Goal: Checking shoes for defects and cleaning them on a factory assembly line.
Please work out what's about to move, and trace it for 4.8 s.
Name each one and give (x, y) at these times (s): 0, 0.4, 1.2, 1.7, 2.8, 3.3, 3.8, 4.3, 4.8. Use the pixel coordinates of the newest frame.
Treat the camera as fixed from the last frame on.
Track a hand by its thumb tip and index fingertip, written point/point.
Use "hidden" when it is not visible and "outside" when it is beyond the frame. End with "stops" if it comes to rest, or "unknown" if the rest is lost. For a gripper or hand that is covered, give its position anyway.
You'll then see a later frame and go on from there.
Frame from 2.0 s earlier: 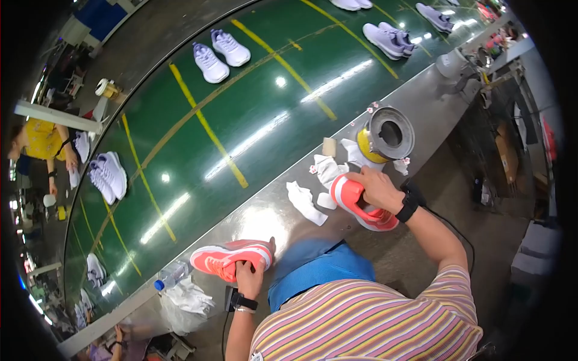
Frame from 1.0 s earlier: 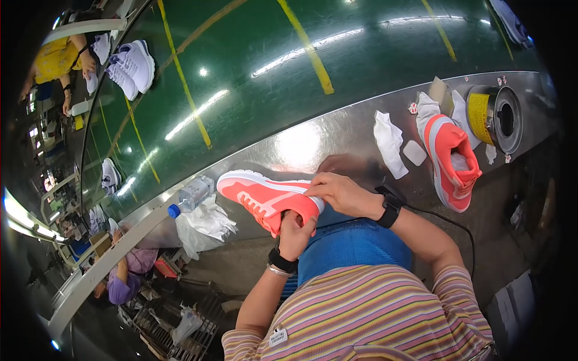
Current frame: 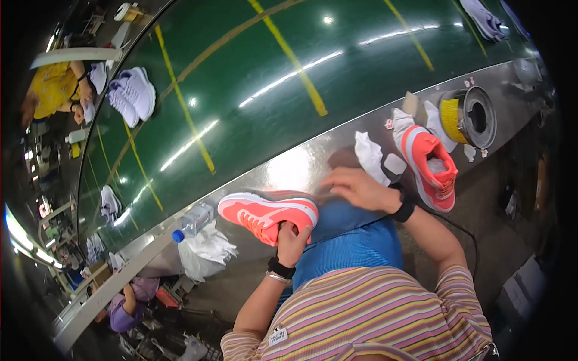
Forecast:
coral sneaker with white sole: (267, 215) (265, 218) (265, 215) (262, 215) (257, 205) (262, 201) (257, 207) stops
white cleaning cloth: (369, 155) (369, 155) (369, 155) (369, 155) (369, 155) (369, 155) (369, 155) (369, 155) (356, 172)
left hand: (309, 226)/(308, 223) (311, 230)/(309, 226) (309, 222)/(308, 225) (296, 217)/(300, 217) (276, 196)/(282, 194) (278, 194)/(283, 199) (278, 195)/(284, 194) (280, 192)/(283, 202) (278, 214)/(278, 201)
right hand: (336, 189)/(327, 183) (311, 211)/(307, 208) (390, 123)/(389, 122) (333, 197)/(330, 191) (303, 201)/(300, 196) (304, 200)/(303, 197) (388, 124)/(386, 121) (386, 111)/(384, 108) (359, 195)/(362, 190)

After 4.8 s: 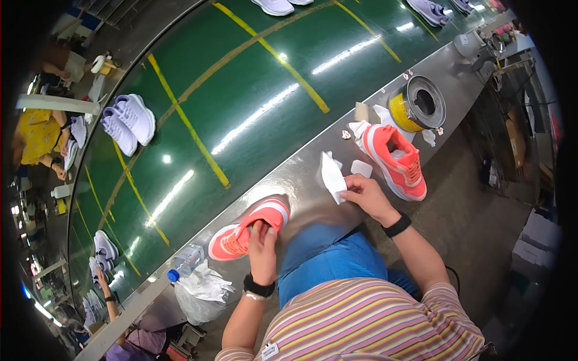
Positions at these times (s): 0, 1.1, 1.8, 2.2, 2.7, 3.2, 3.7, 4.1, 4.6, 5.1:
coral sneaker with white sole: (248, 229) (239, 242) (239, 242) (239, 242) (239, 242) (242, 245) stops
white cleaning cloth: (333, 177) (213, 234) (227, 231) (290, 192) (312, 200) stops
clear plastic bottle with blue cap: (186, 262) (185, 237) (167, 238) (166, 255) (173, 266) stops
left hand: (272, 228)/(269, 218) (203, 238)/(182, 226) (184, 238)/(191, 222) (175, 255)/(149, 255) (195, 282)/(183, 287) (277, 251)/(268, 232) (274, 250)/(270, 234) (273, 250)/(272, 236) unknown
right hand: (341, 196)/(343, 191) (212, 234)/(201, 228) (217, 222)/(209, 214) (290, 190)/(277, 187) (280, 216)/(269, 213) (282, 220)/(272, 217) (283, 222)/(270, 221) (281, 221)/(270, 217) stops

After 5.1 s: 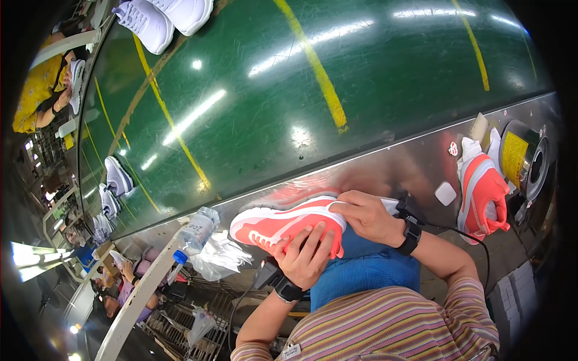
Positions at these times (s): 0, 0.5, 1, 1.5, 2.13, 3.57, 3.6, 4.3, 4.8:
coral sneaker with white sole: (286, 226) (285, 226) (287, 224) (291, 223) (295, 223) (288, 226) (289, 226) (290, 241) (284, 246)
white cleaning cloth: (388, 205) (388, 207) (394, 211) (384, 225) (381, 226) (368, 226) (368, 226) (354, 227) (344, 227)
left hand: (327, 248)/(329, 232) (327, 247)/(327, 233) (324, 247)/(325, 231) (321, 242)/(319, 226) (319, 241)/(317, 226) (317, 243)/(315, 229) (317, 243)/(314, 229) (319, 251)/(321, 244) (327, 256)/(332, 252)
right hand: (345, 213)/(335, 209) (343, 215)/(334, 210) (352, 220)/(343, 217) (345, 233)/(340, 226) (343, 234)/(340, 227) (335, 226)/(336, 221) (335, 227)/(335, 223) (341, 228)/(342, 224) (326, 230)/(331, 224)

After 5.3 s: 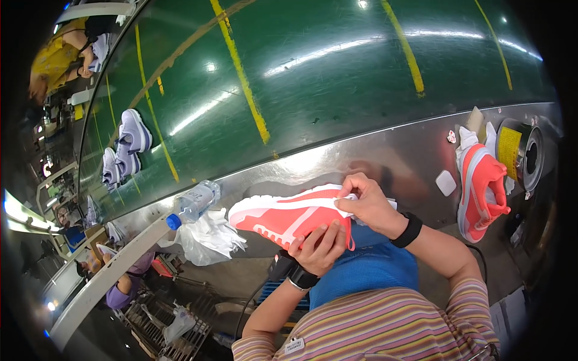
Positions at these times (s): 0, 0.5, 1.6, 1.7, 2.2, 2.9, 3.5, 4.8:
coral sneaker with white sole: (289, 218) (289, 197) (289, 197) (287, 196) (289, 198) (283, 207) stops
white cleaning cloth: (352, 203) (359, 203) (384, 197) (387, 195) (371, 188) (355, 212) (322, 202) (377, 193)
clear plastic bottle with blue cap: (195, 202) (195, 202) (195, 202) (195, 202) (195, 202) (194, 198) (221, 157) (184, 212)
left hand: (336, 236)/(341, 228) (329, 220)/(334, 200) (324, 224)/(331, 203) (324, 223)/(331, 202) (326, 227)/(329, 201) (204, 196)/(176, 188) (250, 167)/(269, 140) (185, 210)/(167, 207)
right hand: (338, 203)/(344, 201) (349, 198)/(349, 192) (348, 195)/(346, 192) (346, 192)/(342, 188) (370, 170)/(370, 167) (358, 189)/(358, 180) (314, 190)/(314, 180) (348, 200)/(348, 195)

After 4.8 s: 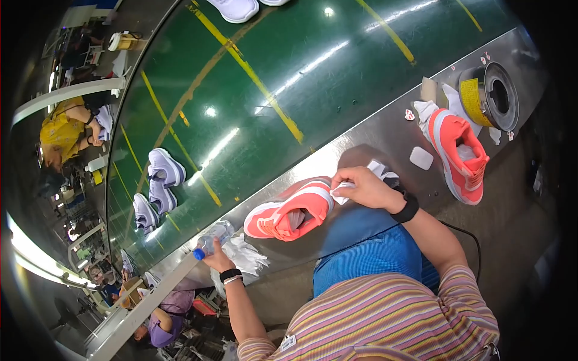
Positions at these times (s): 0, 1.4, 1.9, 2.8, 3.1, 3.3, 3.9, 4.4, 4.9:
left hand: (216, 237)/(201, 238) (322, 228)/(318, 210) (320, 228)/(318, 210) (319, 228)/(319, 211) (319, 229)/(318, 211) (317, 230)/(318, 211) (318, 230)/(317, 212) (318, 231)/(314, 213) (315, 230)/(312, 212)
right hand: (337, 194)/(336, 190) (327, 203)/(328, 199) (322, 203)/(322, 198) (325, 201)/(325, 194) (323, 199)/(322, 194) (323, 199)/(321, 194) (321, 198)/(319, 195) (331, 209)/(329, 205) (327, 209)/(323, 206)

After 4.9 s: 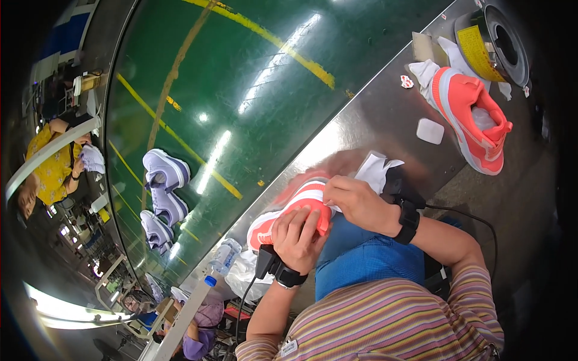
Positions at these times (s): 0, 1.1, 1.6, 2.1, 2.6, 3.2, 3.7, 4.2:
white cleaning cloth: (373, 173) (371, 178) (372, 184) (369, 191) stops
right hand: (335, 203)/(329, 201) (330, 201)/(325, 201) (332, 202)/(325, 201) (331, 206)/(333, 202) (328, 204)/(330, 201) (324, 204)/(327, 200) (316, 195)/(318, 189) (323, 198)/(321, 196)

